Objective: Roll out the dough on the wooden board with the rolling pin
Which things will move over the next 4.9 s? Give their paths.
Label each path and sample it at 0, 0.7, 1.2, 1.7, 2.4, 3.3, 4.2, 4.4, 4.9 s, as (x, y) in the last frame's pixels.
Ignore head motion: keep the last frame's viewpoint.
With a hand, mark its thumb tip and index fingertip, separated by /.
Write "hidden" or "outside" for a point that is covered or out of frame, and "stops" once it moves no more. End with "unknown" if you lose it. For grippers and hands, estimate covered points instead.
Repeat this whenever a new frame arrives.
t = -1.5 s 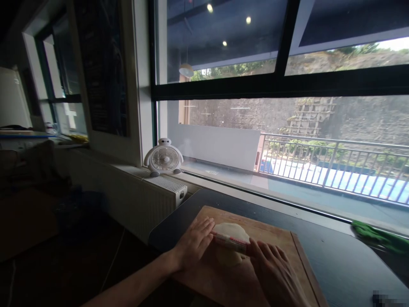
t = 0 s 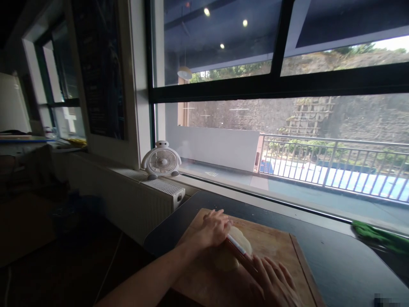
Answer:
wooden rolling pin with red label: (240, 252) (238, 250) (231, 266) (241, 253) (240, 248) (233, 248) (229, 266) (227, 267) (228, 277)
left hand: (231, 223)/(232, 223) (241, 209)/(237, 216) (213, 236)/(215, 223) (234, 218)/(234, 221) (237, 214)/(235, 216) (222, 234)/(224, 226) (217, 252)/(221, 242) (214, 249)/(219, 241) (207, 266)/(215, 250)

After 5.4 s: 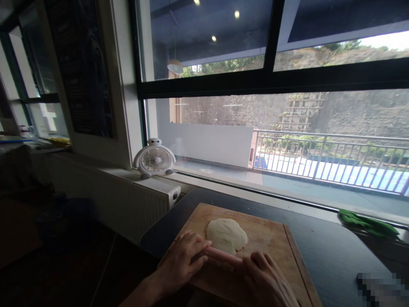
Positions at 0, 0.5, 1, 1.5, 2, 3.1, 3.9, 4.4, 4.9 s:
wooden rolling pin with red label: (224, 258) (222, 259) (225, 252) (225, 261) (225, 247) (236, 219) (234, 232) (234, 228) (234, 221)
left hand: (205, 257)/(214, 242) (207, 258)/(215, 244) (209, 253)/(216, 241) (210, 254)/(217, 243) (212, 249)/(218, 240) (231, 204)/(225, 209) (222, 226)/(224, 220) (222, 230)/(224, 221) (228, 208)/(225, 212)
right hand: (252, 275)/(243, 267) (250, 273)/(240, 262) (248, 269)/(241, 256) (246, 267)/(240, 256) (244, 263)/(240, 252) (247, 224)/(247, 226) (257, 243)/(251, 233) (252, 237)/(251, 225) (250, 220)/(251, 224)

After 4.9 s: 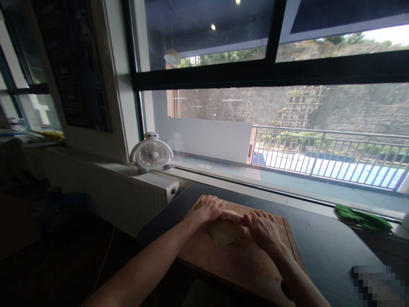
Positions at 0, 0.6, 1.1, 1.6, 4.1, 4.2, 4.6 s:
left hand: (225, 205)/(223, 208) (221, 211)/(219, 214) (221, 213)/(220, 212) (228, 197)/(220, 203) unknown
right hand: (248, 217)/(249, 220) (244, 227)/(247, 218) (244, 229)/(247, 219) (243, 212)/(243, 209) (240, 210)/(241, 211) (240, 218)/(241, 215) (239, 214)/(241, 211)

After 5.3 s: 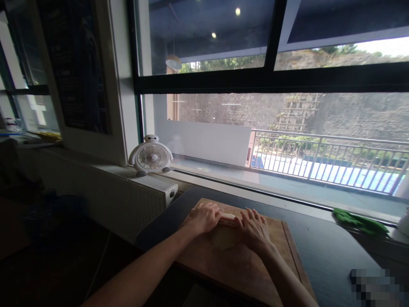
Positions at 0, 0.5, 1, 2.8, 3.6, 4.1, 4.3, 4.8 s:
wooden rolling pin with red label: (227, 222) (228, 225) (229, 217) (226, 216) (225, 214) (225, 218) (228, 213) (228, 222)
left hand: (221, 210)/(219, 211) (221, 219)/(221, 211) (227, 203)/(225, 204) (220, 205)/(219, 206) (219, 201)/(216, 207) (219, 207)/(217, 209) (223, 200)/(218, 206) (219, 210)/(217, 214)
right hand: (238, 219)/(241, 215) (238, 228)/(240, 218) (238, 209)/(240, 212) (235, 211)/(238, 212) (236, 210)/(238, 213) (236, 216)/(238, 214) (236, 210)/(238, 212) (237, 227)/(240, 216)

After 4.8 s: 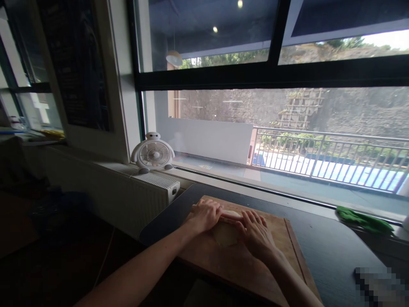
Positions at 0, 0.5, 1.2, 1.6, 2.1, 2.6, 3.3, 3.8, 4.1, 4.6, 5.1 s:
wooden rolling pin with red label: (230, 219) (229, 219) (230, 215) (230, 220) (228, 225) (234, 213) (214, 221) (220, 225) (213, 218) (219, 222) (218, 211)
left hand: (222, 207)/(219, 211) (222, 210)/(222, 209) (226, 205)/(223, 209) (221, 213)/(223, 208) (218, 223)/(221, 214) (230, 202)/(226, 203) (203, 224)/(206, 218) (209, 233)/(213, 220) (209, 224)/(208, 212) (211, 232)/(217, 218) unknown
right hand: (240, 224)/(242, 213) (240, 226)/(241, 215) (241, 215)/(243, 212) (243, 222)/(246, 214) (244, 244)/(247, 225) (244, 208)/(245, 209) (226, 206)/(230, 204) (232, 215)/(232, 209) (219, 208)/(223, 203) (229, 215)/(230, 209) (223, 206)/(226, 205)

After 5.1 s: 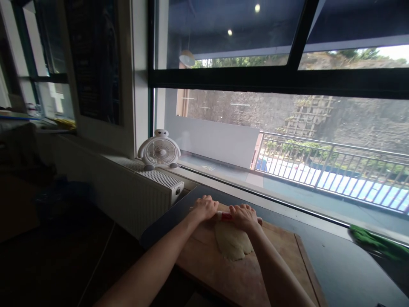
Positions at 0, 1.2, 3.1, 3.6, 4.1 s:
wooden rolling pin with red label: (225, 217) (243, 248) (237, 256) (240, 254) (245, 255)
right hand: (231, 212)/(233, 212) (274, 287)/(261, 264) (253, 306)/(253, 280) (231, 306)/(230, 282) (246, 305)/(242, 282)

